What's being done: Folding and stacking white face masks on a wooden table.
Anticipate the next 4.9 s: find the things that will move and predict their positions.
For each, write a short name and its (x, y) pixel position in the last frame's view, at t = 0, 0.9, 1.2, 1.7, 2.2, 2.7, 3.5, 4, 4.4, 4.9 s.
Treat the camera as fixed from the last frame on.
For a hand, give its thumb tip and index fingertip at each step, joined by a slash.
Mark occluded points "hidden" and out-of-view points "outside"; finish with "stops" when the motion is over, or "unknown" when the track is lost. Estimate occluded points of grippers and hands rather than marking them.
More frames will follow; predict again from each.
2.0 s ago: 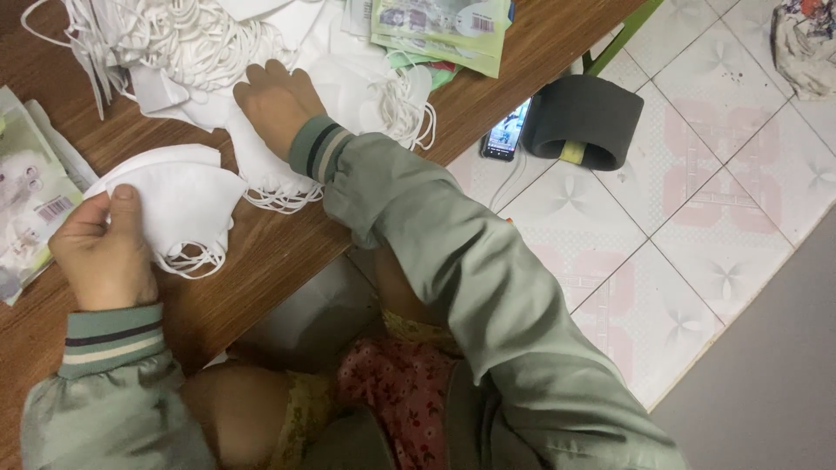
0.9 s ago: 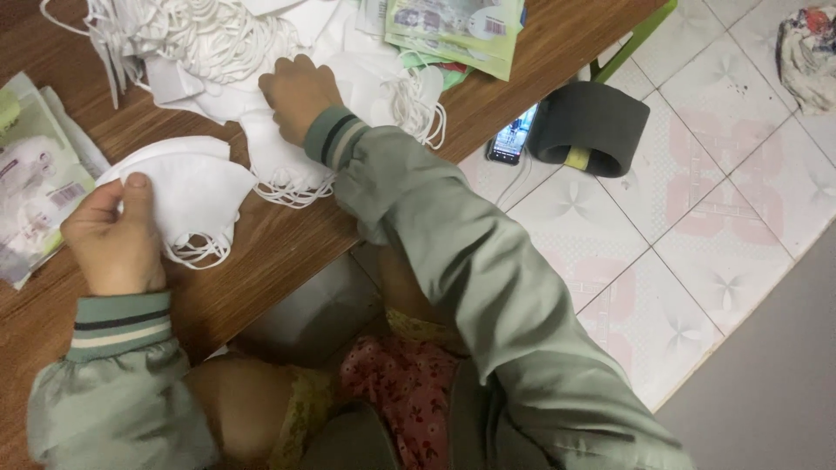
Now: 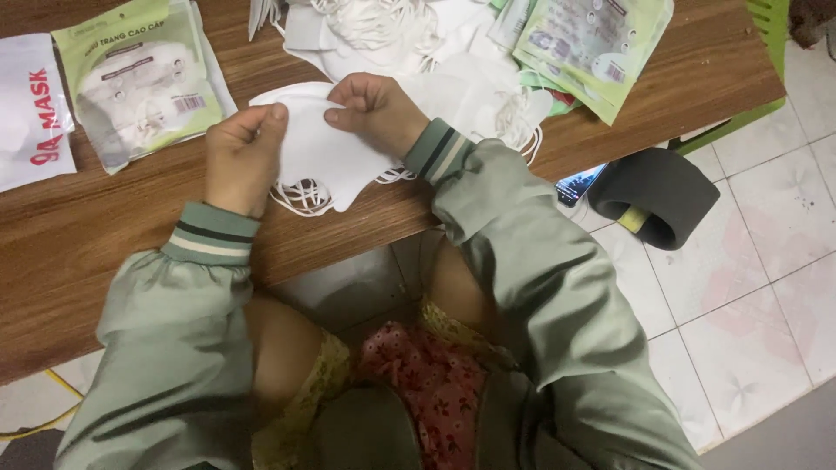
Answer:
stack of white face masks: (313, 144) (293, 134) (289, 137) (290, 136) (317, 142) (298, 130) (298, 135) (287, 133) (309, 134) (307, 134)
white face mask: hidden (379, 120) (380, 123) (351, 155) (332, 148) hidden hidden hidden hidden hidden
white face mask: hidden hidden hidden hidden hidden (391, 123) (391, 123) (374, 115) (324, 142) hidden
left hand: (280, 112)/(288, 112) (266, 117)/(264, 113) (256, 118)/(251, 117) (259, 118)/(260, 115) (283, 115)/(286, 113) (278, 115)/(275, 111) (266, 120)/(262, 113) (267, 117)/(262, 110) (277, 115)/(275, 107) (282, 116)/(279, 107)
right hand: (330, 118)/(328, 110) (397, 103)/(402, 80) (383, 82)/(383, 69) (346, 121)/(343, 108) (328, 116)/(328, 107) (382, 81)/(382, 67) (387, 76)/(388, 74) (376, 72)/(379, 57) (331, 107)/(327, 95) (347, 85)/(347, 78)

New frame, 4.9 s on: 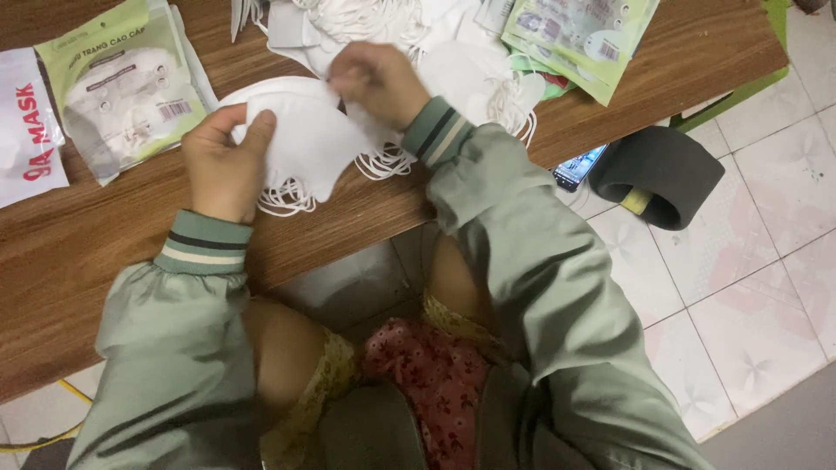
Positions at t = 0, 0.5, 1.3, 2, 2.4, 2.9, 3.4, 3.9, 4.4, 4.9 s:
stack of white face masks: (294, 136) (289, 133) (275, 133) (296, 132) (298, 134) (307, 144) (325, 151) (230, 99) (234, 91) (265, 115)
white face mask: hidden (380, 114) (356, 49) (312, 139) hidden hidden hidden hidden hidden hidden
white face mask: hidden hidden hidden hidden hidden hidden hidden (318, 138) (317, 126) (368, 91)
left hand: (266, 119)/(263, 110) (255, 117)/(252, 109) (239, 119)/(234, 114) (254, 113)/(257, 110) (264, 120)/(258, 112) (268, 132)/(264, 118) (294, 137)/(284, 133) (174, 105)/(175, 69) (192, 108)/(189, 84) (237, 127)/(230, 101)
right hand: (331, 84)/(330, 76) (401, 103)/(401, 69) (383, 24)/(391, 6) (315, 112)/(318, 102) (326, 95)/(332, 88) (393, 91)/(386, 64) (385, 98)/(387, 66) (331, 124)/(341, 91) (321, 110)/(315, 66) (395, 48)/(391, 42)

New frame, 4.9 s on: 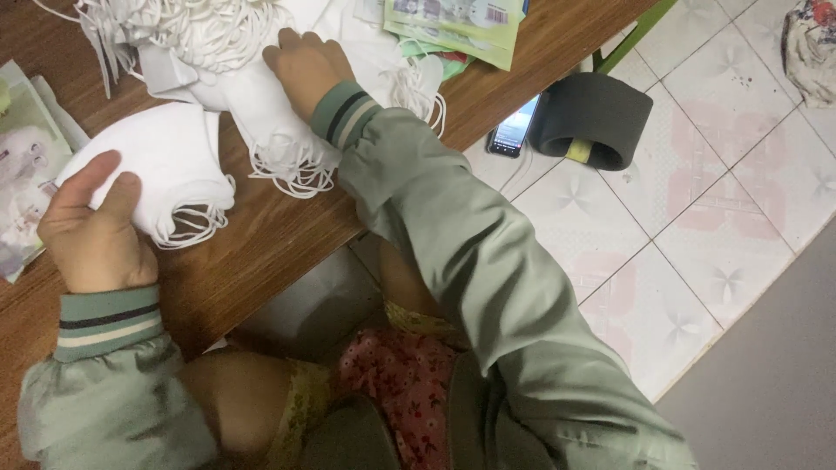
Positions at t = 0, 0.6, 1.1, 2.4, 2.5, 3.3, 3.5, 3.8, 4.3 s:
stack of white face masks: (157, 166) (148, 169) (192, 178) (162, 178) (159, 180) (200, 177) (154, 165) (130, 168) (131, 169)
white face mask: (272, 115) (227, 125) (204, 173) hidden hidden hidden hidden hidden hidden
white face mask: hidden hidden hidden (233, 120) (232, 136) (214, 173) hidden hidden hidden
white face mask: hidden hidden hidden hidden hidden hidden (260, 154) (247, 155) (223, 80)
left hand: (127, 185)/(111, 160) (117, 159)/(118, 154) (132, 172)/(137, 166) (123, 168)/(127, 164) (125, 167)/(128, 162) (155, 165)/(156, 161) (103, 162)/(99, 158) (86, 170)/(83, 166) (77, 169)/(80, 170)
right hand: (287, 65)/(282, 60) (247, 90)/(247, 80) (219, 132)/(223, 123) (249, 82)/(248, 71) (244, 95)/(244, 83) (219, 134)/(218, 128) (233, 99)/(248, 94) (257, 155)/(251, 103) (260, 58)/(257, 28)

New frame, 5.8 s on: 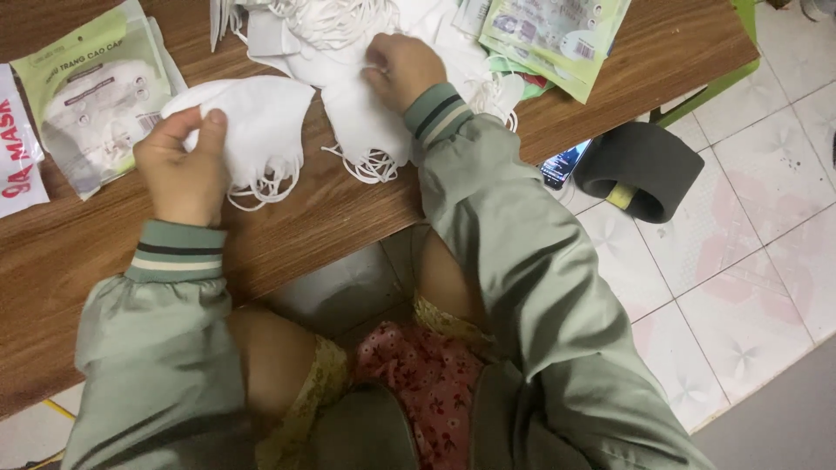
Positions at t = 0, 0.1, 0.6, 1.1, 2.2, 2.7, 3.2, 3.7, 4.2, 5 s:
stack of white face masks: (251, 131) (252, 131) (257, 132) (259, 132) (257, 136) (251, 135) (256, 136) (247, 134) (277, 138) (275, 142)
white face mask: (363, 115) (363, 115) (363, 115) (363, 115) (363, 115) (363, 115) (365, 95) (337, 60) (289, 133) hidden
left hand: (215, 120)/(210, 115) (214, 119)/(208, 115) (218, 124)/(213, 114) (218, 122)/(212, 116) (216, 125)/(212, 120) (215, 124)/(211, 118) (218, 126)/(214, 120) (218, 124)/(215, 118) (227, 121)/(225, 116) (231, 127)/(230, 118)
right hand: (372, 70)/(376, 58) (377, 88)/(383, 54) (384, 102)/(384, 78) (386, 91)/(378, 68) (376, 93)/(387, 57) (377, 93)/(391, 51) (390, 75)/(389, 46) (365, 34)/(370, 22) (307, 96)/(313, 89) (376, 95)/(385, 49)

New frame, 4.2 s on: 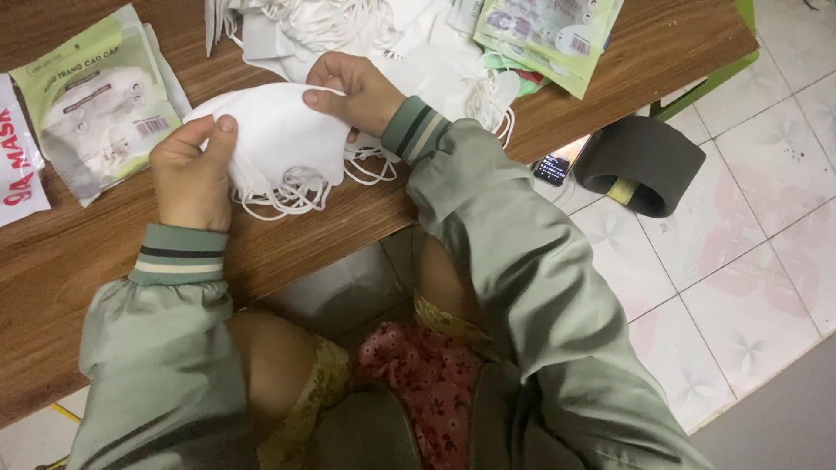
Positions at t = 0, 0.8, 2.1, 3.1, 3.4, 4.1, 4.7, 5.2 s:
stack of white face masks: (277, 141) (275, 145) (309, 124) (295, 146) (253, 121) (242, 111) (245, 111) (259, 122)
white face mask: hidden hidden hidden hidden (343, 123) (324, 127) (357, 90) (286, 108)
left hand: (227, 125)/(226, 120) (232, 131)/(231, 122) (259, 108)/(262, 103) (271, 146)/(278, 123) (226, 128)/(236, 106) (222, 126)/(226, 102) (224, 121)/(228, 100) (233, 111)/(244, 110)
right hand: (306, 98)/(312, 92) (376, 96)/(384, 50) (335, 89)/(342, 76) (303, 104)/(310, 99) (369, 92)/(377, 54) (339, 119)/(345, 83) (393, 53)/(392, 42) (321, 76)/(316, 58)

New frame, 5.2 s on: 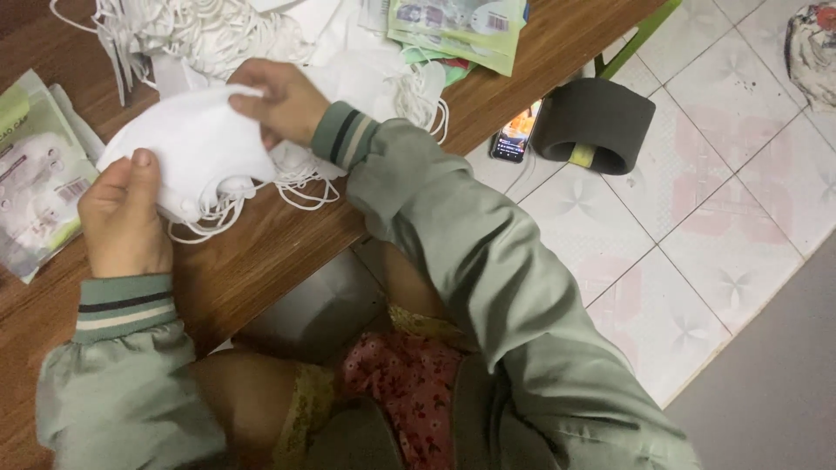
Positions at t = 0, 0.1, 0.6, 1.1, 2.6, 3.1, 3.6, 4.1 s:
stack of white face masks: (176, 163) (183, 160) (182, 165) (167, 164) (190, 166) (186, 165) (179, 166) (161, 172)
white face mask: hidden hidden (283, 128) (244, 90) hidden hidden hidden hidden
white face mask: hidden hidden hidden hidden (290, 136) (290, 136) (279, 126) (224, 134)
left hand: (143, 158)/(158, 154) (139, 160)/(153, 158) (136, 164)/(141, 161) (129, 163)/(131, 159) (155, 160)/(159, 158) (148, 160)/(157, 165) (140, 163)/(144, 159) (143, 162)/(149, 159)
right hand: (235, 104)/(227, 87) (230, 112)/(222, 97) (292, 112)/(292, 74) (267, 62)/(258, 42) (284, 98)/(280, 85) (312, 100)/(299, 71) (294, 83)/(279, 66) (248, 97)/(244, 83)

